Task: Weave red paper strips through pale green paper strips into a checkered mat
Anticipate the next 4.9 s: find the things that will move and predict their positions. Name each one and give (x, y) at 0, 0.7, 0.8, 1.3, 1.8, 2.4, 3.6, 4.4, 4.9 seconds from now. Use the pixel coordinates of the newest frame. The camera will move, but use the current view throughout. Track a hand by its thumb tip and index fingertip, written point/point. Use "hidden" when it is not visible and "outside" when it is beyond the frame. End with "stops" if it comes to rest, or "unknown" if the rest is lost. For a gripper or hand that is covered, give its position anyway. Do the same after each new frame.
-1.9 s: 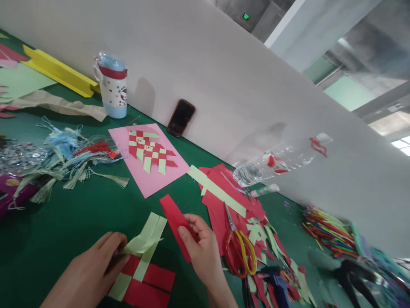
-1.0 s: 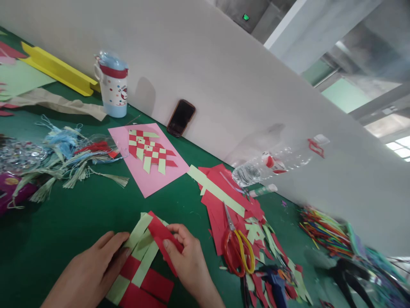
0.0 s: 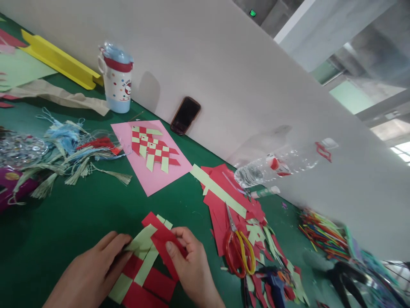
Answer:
folded red paper strip: (163, 237) (151, 250) (151, 250) (151, 252) (152, 256) (155, 259) (137, 255) (153, 262) (154, 263)
left hand: (126, 247)/(129, 246) (122, 262)/(129, 245) (122, 261)/(129, 245) (120, 259)/(127, 248) (126, 253)/(136, 245) (128, 255)/(136, 238) (104, 294)/(122, 282) (127, 259)/(140, 245) (136, 260)/(142, 241)
right hand: (164, 240)/(164, 238) (157, 256)/(147, 247) (157, 256)/(148, 247) (159, 259)/(148, 247) (162, 265)/(153, 249) (167, 269)/(158, 253) (143, 264)/(137, 252) (166, 274)/(165, 258) (168, 271)/(166, 257)

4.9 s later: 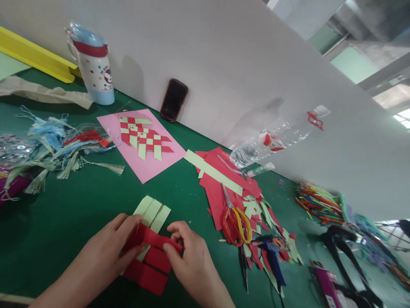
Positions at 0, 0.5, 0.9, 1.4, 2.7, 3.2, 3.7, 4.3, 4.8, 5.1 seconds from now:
folded red paper strip: (155, 240) (130, 231) (128, 228) (127, 226) hidden hidden (153, 233) (152, 238) (137, 226) (137, 213)
red and pale green woven paper mat: (144, 253) (142, 251) (143, 249) (144, 249) (139, 231) (140, 220) (145, 248) (145, 255) (143, 254) (142, 251)
left hand: (139, 239)/(143, 224) (131, 230)/(136, 236) (133, 229)/(136, 235) (133, 228)/(132, 236) unknown
right hand: (169, 245)/(165, 234) (161, 203)/(157, 199) (152, 211)/(154, 206) (154, 225)/(149, 221) (138, 232)/(135, 235) (144, 216)/(142, 210) (164, 239)/(164, 229) (154, 240)/(151, 226) (142, 219)/(133, 225) (159, 202)/(154, 199)

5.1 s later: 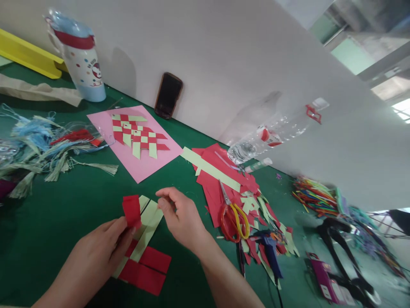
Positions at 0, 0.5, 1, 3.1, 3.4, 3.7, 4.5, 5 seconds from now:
folded red paper strip: (133, 214) (129, 214) (127, 213) (142, 227) (127, 215) (150, 232) (152, 236) (153, 237)
left hand: (132, 228)/(129, 236) (130, 230)/(129, 236) (128, 230)/(128, 236) (127, 226)/(124, 233) (129, 228)/(128, 234) (132, 237)/(139, 231) (138, 239)/(146, 226) (137, 242)/(145, 231)
right hand: (154, 202)/(150, 199) (151, 213)/(154, 212) (155, 218)/(153, 225) (135, 260)/(137, 267) (150, 213)/(150, 212) (163, 201)/(158, 197) (163, 225)/(160, 224) (147, 203)/(147, 203)

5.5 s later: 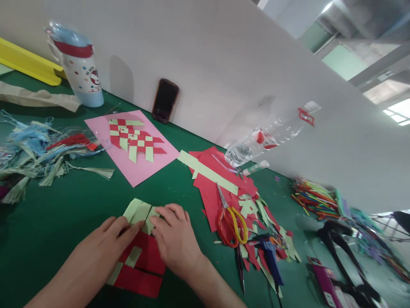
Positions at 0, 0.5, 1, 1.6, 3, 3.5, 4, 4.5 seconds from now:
folded red paper strip: (142, 240) (142, 241) (146, 242) (143, 240) (128, 255) (121, 276) (135, 252) (126, 275)
red and pale green woven paper mat: (135, 254) (135, 254) (137, 255) (135, 253) (126, 261) (120, 282) (133, 258) (120, 294)
left hand: (110, 240)/(140, 224) (109, 243)/(136, 225) (133, 245)/(135, 240) (109, 254)/(120, 249) (113, 268)/(117, 262) unknown
right hand: (153, 228)/(149, 220) (147, 241)/(150, 225) (161, 248)/(161, 242) (163, 242)/(160, 236) (135, 282)/(117, 272) (124, 296)/(115, 274) (134, 277)/(125, 266) outside/(138, 278)

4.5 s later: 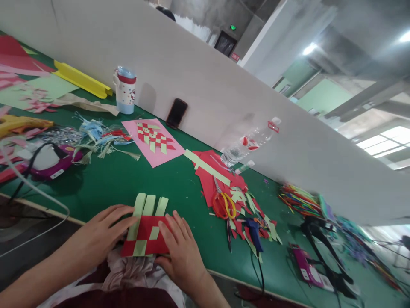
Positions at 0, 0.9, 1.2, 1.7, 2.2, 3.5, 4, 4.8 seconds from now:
folded red paper strip: (149, 222) (160, 203) (158, 204) (156, 202) (155, 204) (155, 199) (150, 204) (150, 201)
red and pale green woven paper mat: (145, 232) (156, 210) (155, 211) (155, 209) (154, 211) (156, 207) (155, 210) (154, 210)
left hand: (113, 230)/(136, 222) (148, 217)/(159, 213) (144, 216)/(156, 217) (149, 218)/(158, 216) (146, 219)/(151, 217) (138, 216)/(159, 210) (141, 220)/(156, 212) (136, 216)/(158, 209)
right hand: (153, 261)/(157, 223) (170, 219)/(169, 208) (169, 220)/(167, 214) (169, 205)/(165, 196) (164, 212)/(168, 209) (166, 207)/(164, 204) (169, 196)/(170, 186) (167, 195)/(167, 191)

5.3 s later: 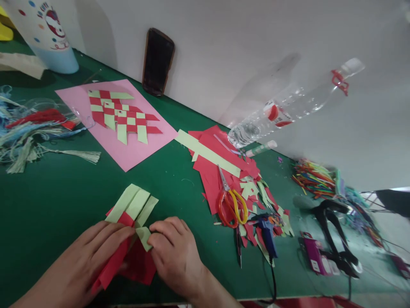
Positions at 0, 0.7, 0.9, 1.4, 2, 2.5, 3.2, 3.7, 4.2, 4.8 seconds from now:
folded red paper strip: (126, 222) (128, 221) (128, 221) (128, 220) (134, 228) (133, 228) (130, 225) (133, 226) (140, 220) (133, 227)
left hand: (115, 254)/(136, 234) (114, 249)/(142, 228) (116, 250)/(140, 229) (118, 253)/(136, 228) (120, 254)/(136, 228) (123, 254)/(128, 244) (126, 256)/(131, 237) (127, 256)/(137, 240) (128, 259)/(138, 236) (122, 260)/(130, 248)
right hand: (152, 238)/(148, 244) (142, 270)/(140, 278) (140, 272)/(137, 279) (132, 281)/(134, 283) outside/(139, 286) (160, 254)/(148, 241) (146, 222)/(154, 226) (150, 219)/(156, 207) (152, 230)/(159, 211) (148, 243)/(147, 224)

